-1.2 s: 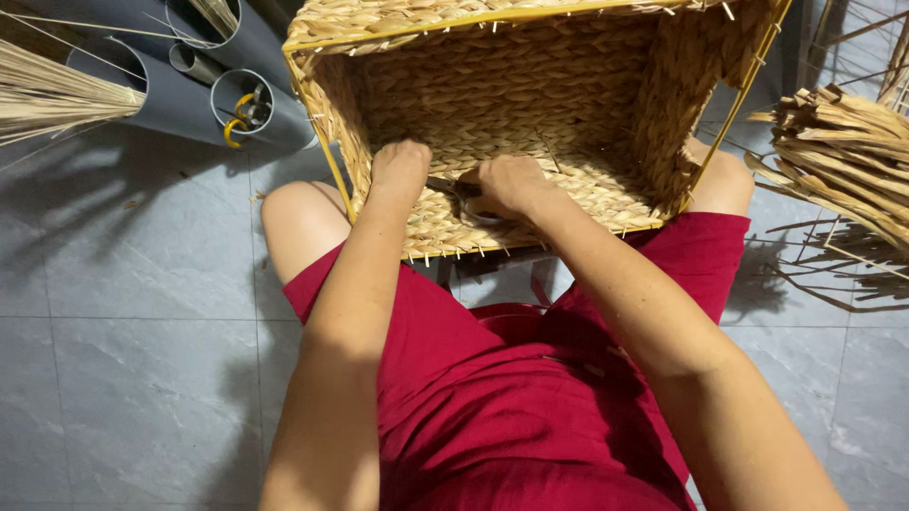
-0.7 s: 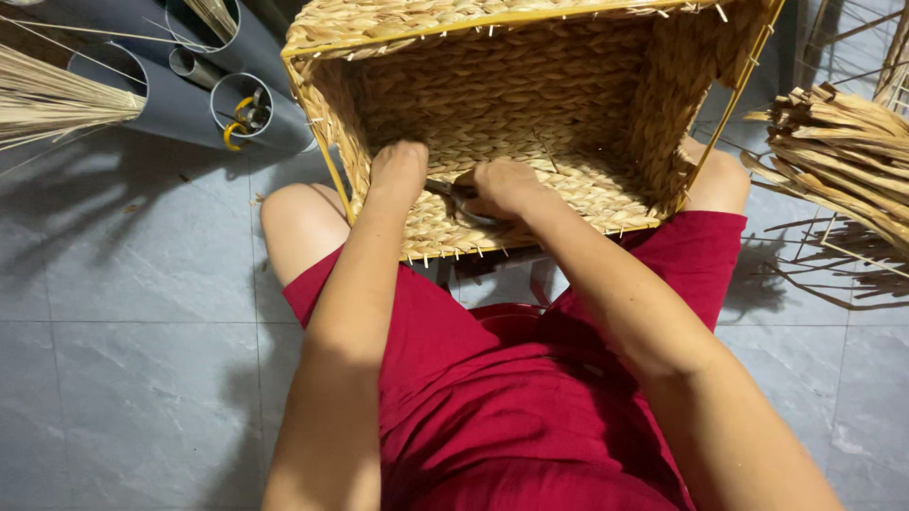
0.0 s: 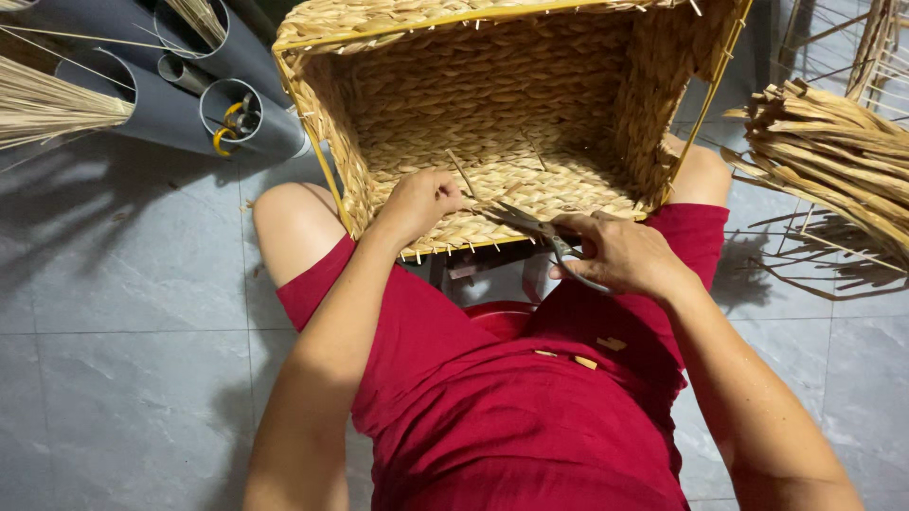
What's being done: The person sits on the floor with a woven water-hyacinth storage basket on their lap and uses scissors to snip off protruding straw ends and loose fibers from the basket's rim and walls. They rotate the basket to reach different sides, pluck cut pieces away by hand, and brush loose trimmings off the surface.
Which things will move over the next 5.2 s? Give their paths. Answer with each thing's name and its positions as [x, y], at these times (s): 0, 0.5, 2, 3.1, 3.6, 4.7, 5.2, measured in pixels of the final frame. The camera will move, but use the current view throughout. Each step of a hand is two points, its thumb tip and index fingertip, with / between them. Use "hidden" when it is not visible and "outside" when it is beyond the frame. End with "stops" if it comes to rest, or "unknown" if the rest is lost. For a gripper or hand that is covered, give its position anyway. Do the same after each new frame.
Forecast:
metal scissors: [548, 234] [553, 251] [514, 230] [530, 224] [519, 224] [540, 219] [611, 217]
small bunch of straw trimmings: [464, 196] [467, 193] [462, 183] [469, 168] [466, 153] [491, 166] [520, 154]
left hand: [460, 204]/[452, 199] [474, 196]/[467, 190] [470, 191]/[467, 187] [475, 176]/[466, 177] [475, 158]/[471, 161] [505, 176]/[504, 177] [539, 163]/[530, 159]
right hand: [553, 273]/[557, 219] [562, 288]/[571, 235] [518, 270]/[528, 220] [534, 262]/[545, 214] [534, 255]/[529, 216] [549, 246]/[560, 219] [605, 271]/[635, 209]

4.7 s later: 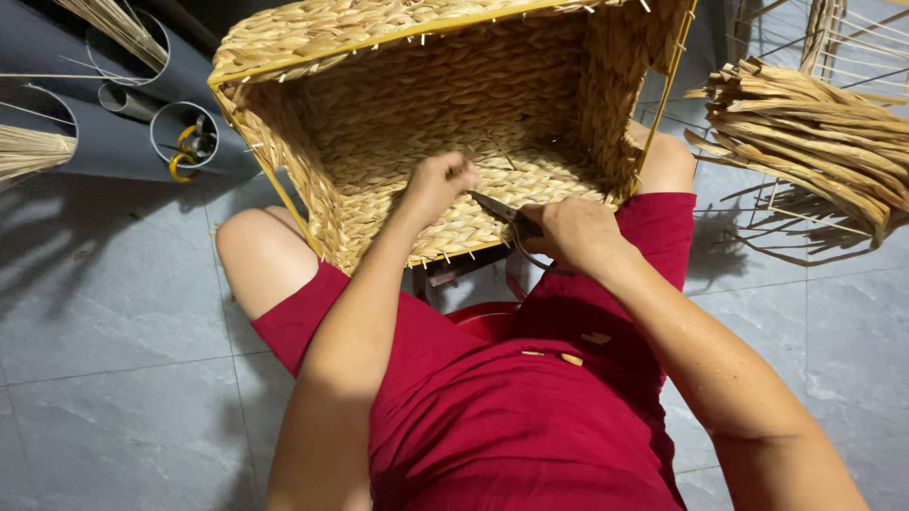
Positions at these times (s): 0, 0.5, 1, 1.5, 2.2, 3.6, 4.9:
metal scissors: [514, 219] [583, 211] [549, 193] [636, 214] [635, 242] [632, 239] [664, 225]
small bunch of straw trimmings: [460, 169] [488, 153] [506, 141] [505, 154] [504, 174] [520, 194] [518, 310]
left hand: [475, 177]/[474, 178] [508, 161]/[499, 158] [522, 149]/[520, 146] [527, 147]/[537, 140] [521, 188]/[526, 183] [534, 204]/[524, 200] [540, 266]/[539, 199]
right hand: [525, 245]/[534, 216] [582, 267]/[606, 201] [549, 219]/[567, 197] [634, 272]/[656, 209] [649, 300]/[656, 232] [652, 277]/[646, 227] [657, 253]/[661, 215]

